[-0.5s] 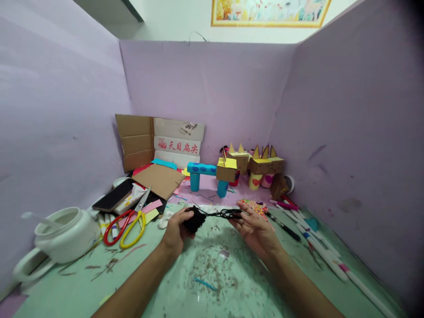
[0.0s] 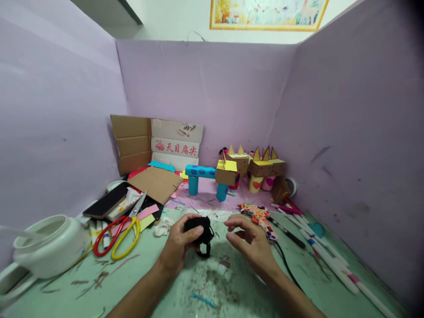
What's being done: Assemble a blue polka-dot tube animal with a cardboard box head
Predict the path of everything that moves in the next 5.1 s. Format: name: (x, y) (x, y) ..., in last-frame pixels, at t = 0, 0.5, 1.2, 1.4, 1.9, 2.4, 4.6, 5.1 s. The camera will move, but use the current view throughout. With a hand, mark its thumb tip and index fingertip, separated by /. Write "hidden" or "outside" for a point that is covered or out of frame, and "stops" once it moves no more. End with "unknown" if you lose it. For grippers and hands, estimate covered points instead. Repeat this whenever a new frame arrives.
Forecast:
black yarn ball: (198, 231) (208, 237) (214, 240) (216, 240) (192, 226) (199, 243) (125, 200) (132, 204)
left hand: (203, 226)/(200, 218) (215, 243)/(211, 219) (208, 251)/(217, 224) (205, 245)/(217, 227) (196, 221)/(198, 217) (193, 236)/(210, 225) (127, 198)/(129, 197) unknown
right hand: (225, 234)/(224, 227) (221, 231)/(217, 234) (230, 226)/(230, 234) (235, 223)/(234, 230) (245, 220)/(244, 223) (221, 249)/(212, 224) unknown

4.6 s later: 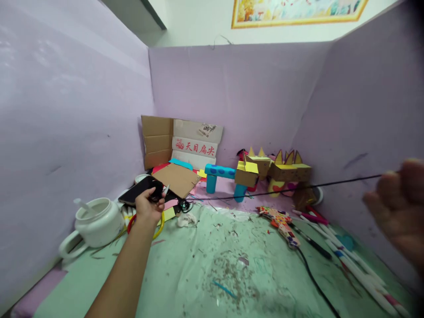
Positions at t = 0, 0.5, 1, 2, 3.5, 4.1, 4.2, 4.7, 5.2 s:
black yarn ball: (155, 191) (163, 195) (172, 199) stops
black yarn strand: (285, 191) hidden hidden (236, 228) (233, 232) (233, 236) (234, 236) (233, 238) (232, 240)

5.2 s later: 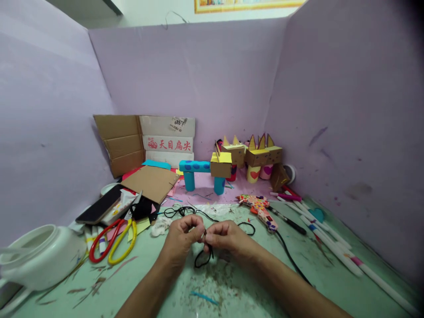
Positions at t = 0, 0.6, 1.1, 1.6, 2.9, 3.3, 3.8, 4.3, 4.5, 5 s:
black yarn strand: (205, 245) (204, 237) (212, 233) (214, 231) (213, 234) (207, 236) (212, 245) (210, 245) (213, 237) (213, 238)
left hand: (209, 225)/(201, 233) (197, 213)/(195, 220) (206, 218)/(200, 229) (211, 225)/(206, 235) (202, 235)/(200, 236) (199, 235)/(197, 228) (204, 242)/(205, 238) (208, 238)/(203, 233) (210, 228)/(205, 223) (215, 227)/(208, 237)
right hand: (204, 237)/(205, 246) (205, 234)/(208, 243) (219, 229)/(223, 233) (221, 221)/(223, 225) (224, 230)/(220, 235) (230, 227)/(223, 224) (210, 239)/(204, 233) (216, 243)/(206, 249) (214, 230)/(212, 236) (212, 228)/(211, 230)

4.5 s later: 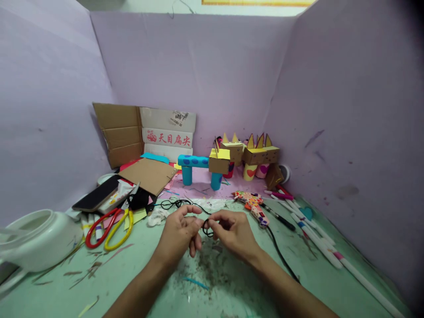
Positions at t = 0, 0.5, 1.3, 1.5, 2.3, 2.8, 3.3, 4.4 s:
black yarn strand: (207, 228) (208, 229) (209, 224) (209, 223) (210, 224) (211, 228) (216, 220) (210, 237)
left hand: (205, 220)/(201, 215) (210, 219)/(202, 228) (211, 220)/(204, 224) (211, 220)/(204, 225) (211, 215)/(211, 229) (214, 220)/(210, 233) (211, 226)/(211, 233) (205, 219)/(202, 228)
right hand: (209, 222)/(206, 227) (207, 219)/(206, 222) (208, 217)/(208, 219) (210, 216)/(210, 219) (209, 217)/(209, 221) (209, 217)/(209, 222) (229, 199)/(226, 199) (204, 224)/(206, 237)

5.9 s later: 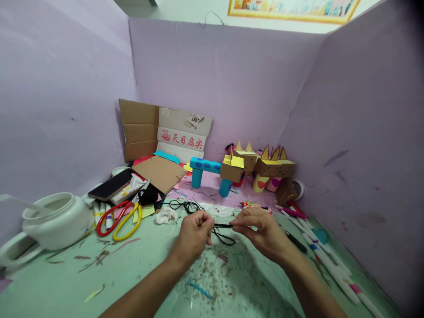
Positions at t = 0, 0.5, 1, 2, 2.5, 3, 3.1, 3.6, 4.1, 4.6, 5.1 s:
black yarn strand: (223, 228) (222, 231) (223, 234) (219, 230) (218, 231) (220, 240) (221, 239) (221, 239) (222, 250) (216, 231) (212, 229)
left hand: (214, 218)/(211, 227) (211, 224)/(212, 235) (211, 227)/(212, 236) (216, 221)/(217, 230) (221, 223)/(211, 229) (222, 224)/(211, 225) (222, 223)/(211, 224) (222, 223)/(215, 222) (225, 234)/(218, 237) (214, 212)/(211, 218) (209, 204)/(205, 214)
right hand: (232, 226)/(229, 228) (232, 227)/(232, 237) (235, 232)/(231, 230) (221, 226)/(222, 235) (216, 228)/(219, 234) (216, 229)/(221, 238) (218, 227)/(222, 232) (222, 227)/(219, 233) (219, 240)/(218, 247) (215, 233)/(218, 245) (216, 234)/(215, 248)

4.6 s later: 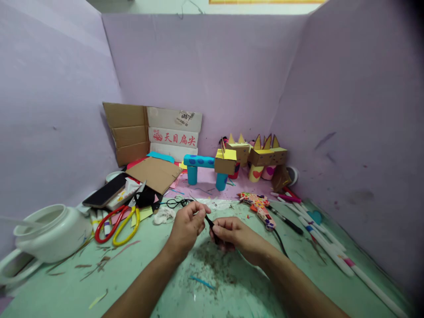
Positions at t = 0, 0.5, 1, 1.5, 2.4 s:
black yarn strand: (211, 226) (208, 224) (213, 219) (218, 219) (209, 231)
left hand: (208, 207)/(206, 214) (203, 200)/(201, 211) (205, 203)/(207, 213) (206, 212)/(205, 221) (202, 227)/(209, 231)
right hand: (210, 228)/(215, 239) (211, 229)/(212, 242) (216, 223)/(216, 230) (228, 219)/(230, 226) (236, 218)/(230, 218)

